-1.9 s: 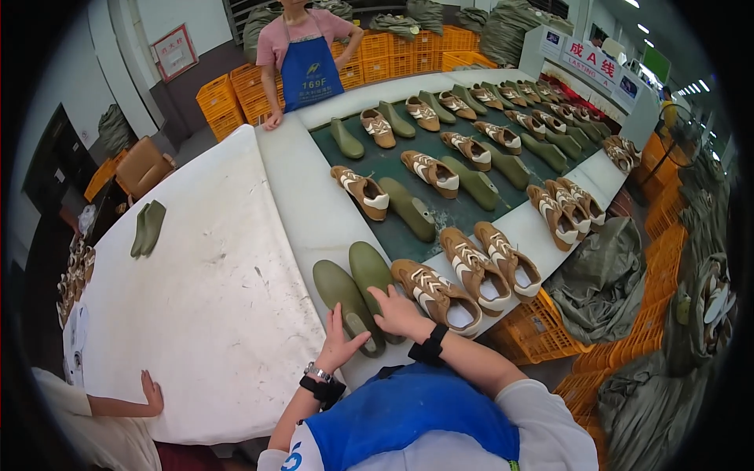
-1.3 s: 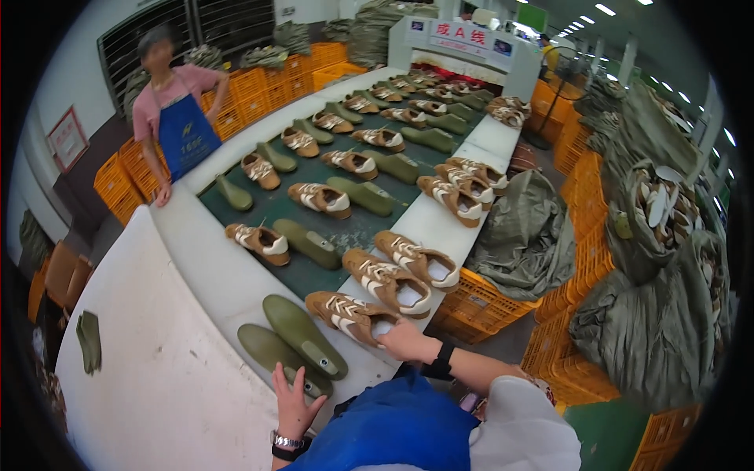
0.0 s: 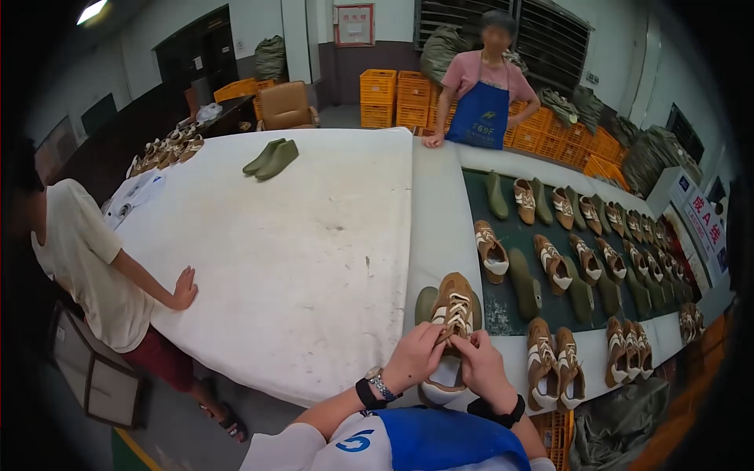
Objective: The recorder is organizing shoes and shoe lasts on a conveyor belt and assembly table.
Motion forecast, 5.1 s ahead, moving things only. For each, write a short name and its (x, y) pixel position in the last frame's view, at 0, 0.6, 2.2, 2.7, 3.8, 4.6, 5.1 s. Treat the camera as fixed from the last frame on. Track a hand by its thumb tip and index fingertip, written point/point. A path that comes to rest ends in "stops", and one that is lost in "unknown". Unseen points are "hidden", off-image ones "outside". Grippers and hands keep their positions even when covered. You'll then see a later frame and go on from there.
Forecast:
brown and white sneaker: (451, 330) (454, 336) (463, 333) (462, 335) (511, 339) (522, 340) (530, 336)
left hand: (442, 342)/(444, 326) (421, 345)/(435, 333) (423, 357)/(423, 352) (418, 355)/(416, 350) (289, 351)/(271, 335) unknown
right hand: (464, 354)/(453, 339) (445, 364)/(441, 350) (433, 361)/(432, 343) (429, 370)/(430, 346) (468, 385)/(480, 383) (466, 388)/(472, 383) (473, 384)/(474, 381)

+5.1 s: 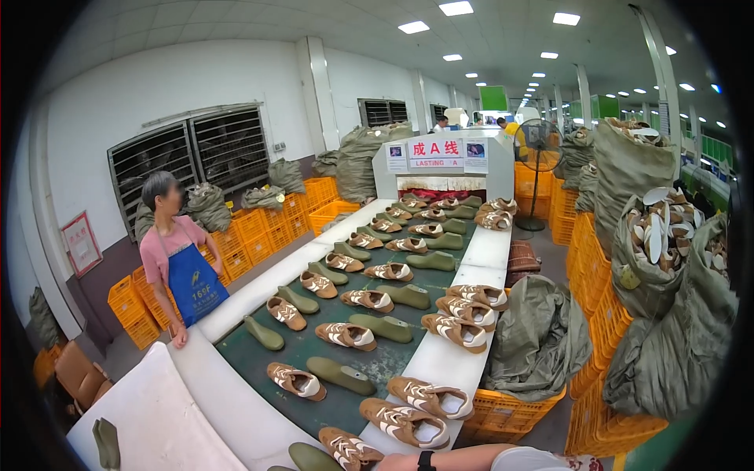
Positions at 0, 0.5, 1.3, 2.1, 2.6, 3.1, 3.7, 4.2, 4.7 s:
green shoe last: (312, 458) (312, 458) (312, 458) (312, 458) (312, 458) (297, 462) (290, 415) stops
brown and white sneaker: (350, 450) (349, 458) (348, 457) (340, 457) (334, 466) (306, 470) (306, 470) (306, 470) (337, 463)
right hand: outside outside outside outside outside/(388, 469) (325, 456)/(314, 446) (338, 421)/(327, 418) (364, 451)/(350, 443) outside

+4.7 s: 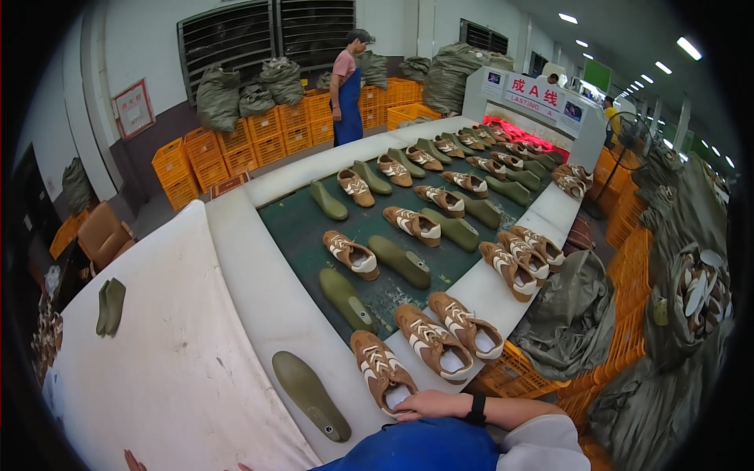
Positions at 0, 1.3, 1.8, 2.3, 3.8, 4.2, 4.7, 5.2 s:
green shoe last: (345, 299) (345, 299) (345, 299) (350, 288) (373, 287) stops
brown and white sneaker: (383, 372) (400, 148) (320, 266) stops
brown and white sneaker: (432, 341) (432, 341) (432, 341) (432, 341) (432, 341) (432, 341) (432, 341) (398, 371)
right hand: (405, 419)/(400, 410) (449, 154)/(447, 158) (326, 275)/(327, 271) (371, 301)/(360, 285) (421, 337)/(412, 327) (463, 364)/(462, 343) (383, 405)/(368, 394) (419, 364)/(410, 356)

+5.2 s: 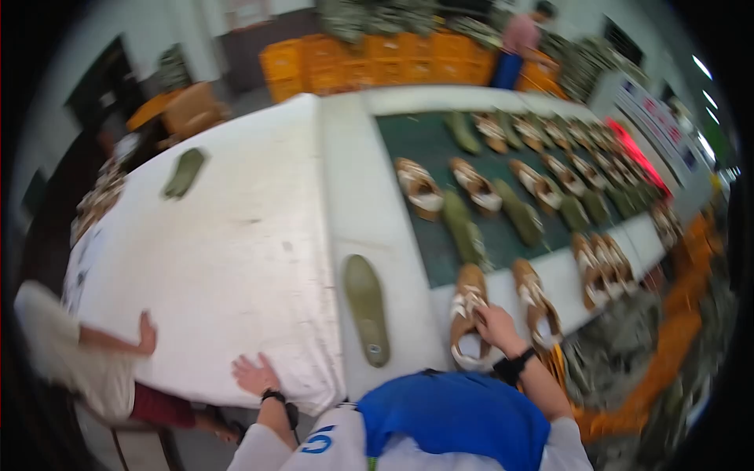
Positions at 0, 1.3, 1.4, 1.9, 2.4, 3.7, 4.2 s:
brown and white sneaker: (470, 318) (443, 303) (448, 312) (460, 323) (333, 323) stops
left hand: (261, 354)/(241, 355) (364, 319)/(361, 289) (368, 322)/(374, 301) (380, 339)/(390, 341) (296, 323)/(301, 319) (311, 333)/(314, 326) (318, 328)/(317, 320)
right hand: (483, 322)/(479, 310) (408, 331)/(401, 329) (404, 323)/(397, 318) (416, 333)/(409, 318) (485, 333)/(485, 321) (517, 307)/(516, 297) (502, 312)/(509, 299)

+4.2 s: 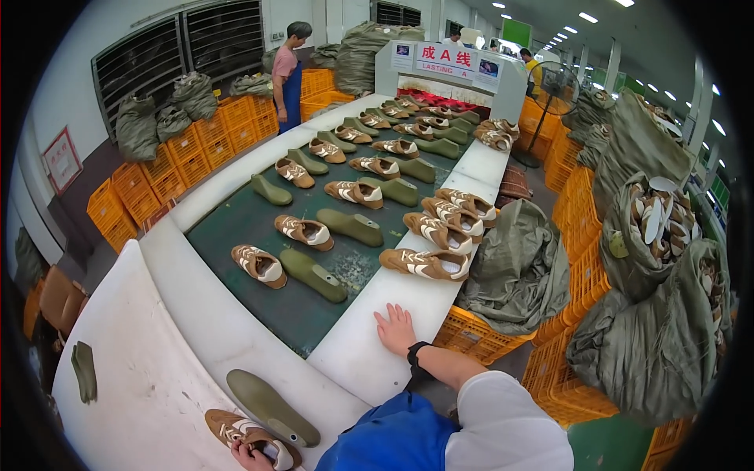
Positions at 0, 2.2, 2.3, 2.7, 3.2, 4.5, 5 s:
brown and white sneaker: (251, 439) (257, 391) (260, 393) (245, 352) (226, 269) (227, 282) (227, 282)
left hand: (253, 447)/(246, 441) (264, 413)/(245, 404) (263, 412)/(246, 404) (248, 403)/(225, 396) (258, 407)/(232, 402) (249, 409)/(222, 404) (261, 408)/(220, 412)
right hand: (380, 328)/(378, 313) (296, 424)/(281, 419) (296, 419)/(282, 414) (273, 355)/(270, 340) (236, 282)/(240, 278) (403, 356)/(394, 338) (417, 343)/(405, 334)

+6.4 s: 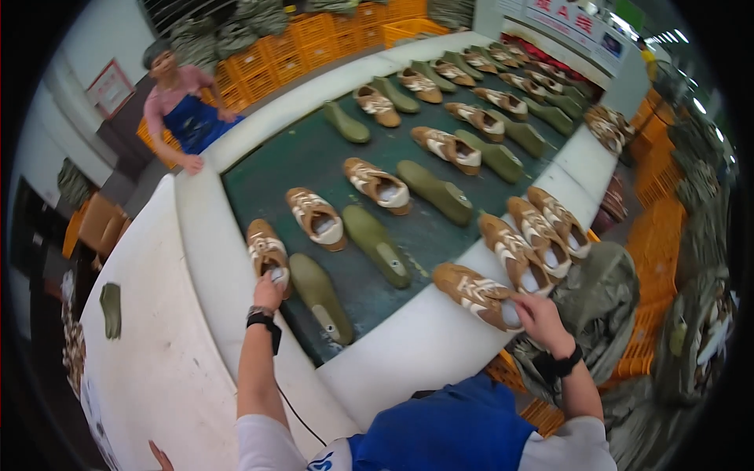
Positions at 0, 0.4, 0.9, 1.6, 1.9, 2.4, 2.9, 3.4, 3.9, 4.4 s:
brown and white sneaker: (477, 296) (467, 297) (454, 299) (383, 317) (347, 360) outside outside outside outside outside
brown and white sneaker: (514, 253) (514, 253) (514, 253) (432, 329) (379, 381) outside outside outside outside outside
pair of brown and white sneakers: (549, 228) (542, 225) (527, 234) (488, 311) (429, 349) (208, 378) outside outside outside outside
left hand: (278, 289)/(265, 271) (363, 346)/(358, 327) (490, 343)/(491, 308) (430, 386)/(419, 359) (394, 426)/(378, 410) outside outside outside outside outside
right hand: (521, 306)/(517, 297) (536, 264)/(542, 246) (536, 257)/(545, 239) (488, 346)/(489, 328) (451, 375)/(450, 366) (251, 414)/(231, 401) outside outside outside outside

